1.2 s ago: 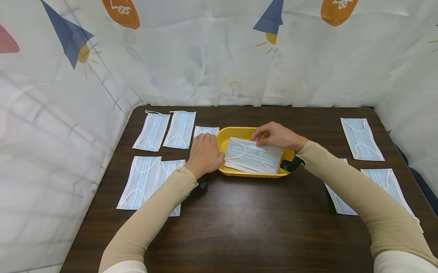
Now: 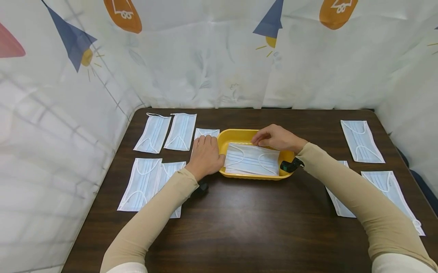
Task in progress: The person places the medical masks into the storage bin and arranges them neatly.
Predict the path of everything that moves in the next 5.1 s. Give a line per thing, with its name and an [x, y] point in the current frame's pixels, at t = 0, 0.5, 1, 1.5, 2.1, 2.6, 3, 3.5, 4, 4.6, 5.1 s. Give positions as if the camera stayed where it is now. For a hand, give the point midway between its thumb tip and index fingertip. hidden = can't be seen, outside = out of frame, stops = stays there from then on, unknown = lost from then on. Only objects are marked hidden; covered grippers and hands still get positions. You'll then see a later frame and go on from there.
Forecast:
right hand: [250, 144] [254, 141] [267, 137] [283, 130] [310, 125] [326, 125] [334, 126] [348, 125] [361, 124] [371, 129] [376, 134]

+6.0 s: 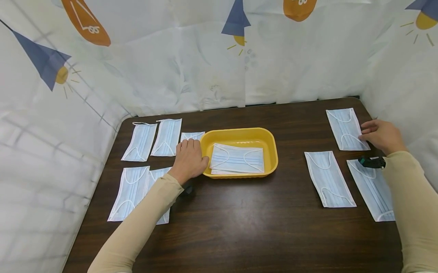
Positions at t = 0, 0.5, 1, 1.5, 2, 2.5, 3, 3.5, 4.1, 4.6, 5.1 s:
light blue medical mask: [348, 130] [343, 131] [340, 131] [338, 131] [339, 133] [339, 134] [337, 135] [331, 134] [314, 134] [288, 136] [261, 137]
right hand: [361, 133] [359, 132] [360, 130] [358, 128] [354, 130] [356, 129] [357, 125] [356, 121] [346, 116] [334, 113] [321, 111]

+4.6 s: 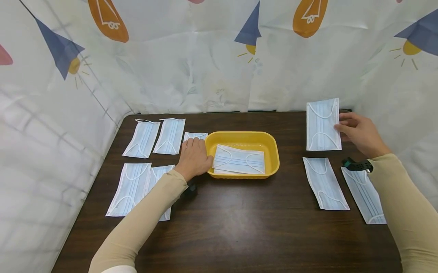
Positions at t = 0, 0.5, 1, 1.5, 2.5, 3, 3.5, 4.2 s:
light blue medical mask: [323, 125] [313, 122] [303, 123] [291, 121] [262, 132] [252, 143] [247, 150] [243, 156]
right hand: [331, 121] [320, 119] [311, 118] [297, 115] [266, 124] [253, 133] [245, 140] [238, 146]

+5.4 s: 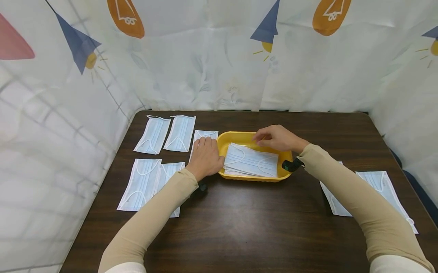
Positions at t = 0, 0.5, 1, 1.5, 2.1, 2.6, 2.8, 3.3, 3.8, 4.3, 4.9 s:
light blue medical mask: [334, 198] [334, 198] [334, 198] [334, 198] [334, 198] [334, 198] [334, 198] [334, 198] [351, 186] stops
right hand: [250, 143] [260, 141] [274, 138] [293, 135] [316, 136] [328, 145] [331, 151] [335, 163] [336, 166] [335, 166] [332, 163]

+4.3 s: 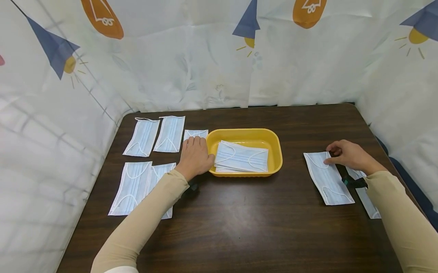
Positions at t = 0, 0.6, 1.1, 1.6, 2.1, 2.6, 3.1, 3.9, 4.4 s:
light blue medical mask: [328, 178] [326, 177] [324, 178] [322, 179] [321, 179] [320, 177] [320, 178] [323, 172] [323, 163]
right hand: [323, 158] [320, 155] [318, 160] [316, 160] [316, 167] [316, 166] [319, 166] [323, 159] [325, 150]

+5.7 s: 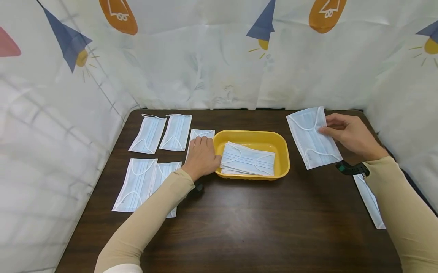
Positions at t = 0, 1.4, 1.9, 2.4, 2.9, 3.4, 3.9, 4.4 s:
light blue medical mask: [313, 138] [267, 142] [257, 148] [250, 155] [248, 158] stops
right hand: [316, 128] [263, 130] [251, 137] [241, 145] [237, 148] [233, 151] [237, 147] [247, 141]

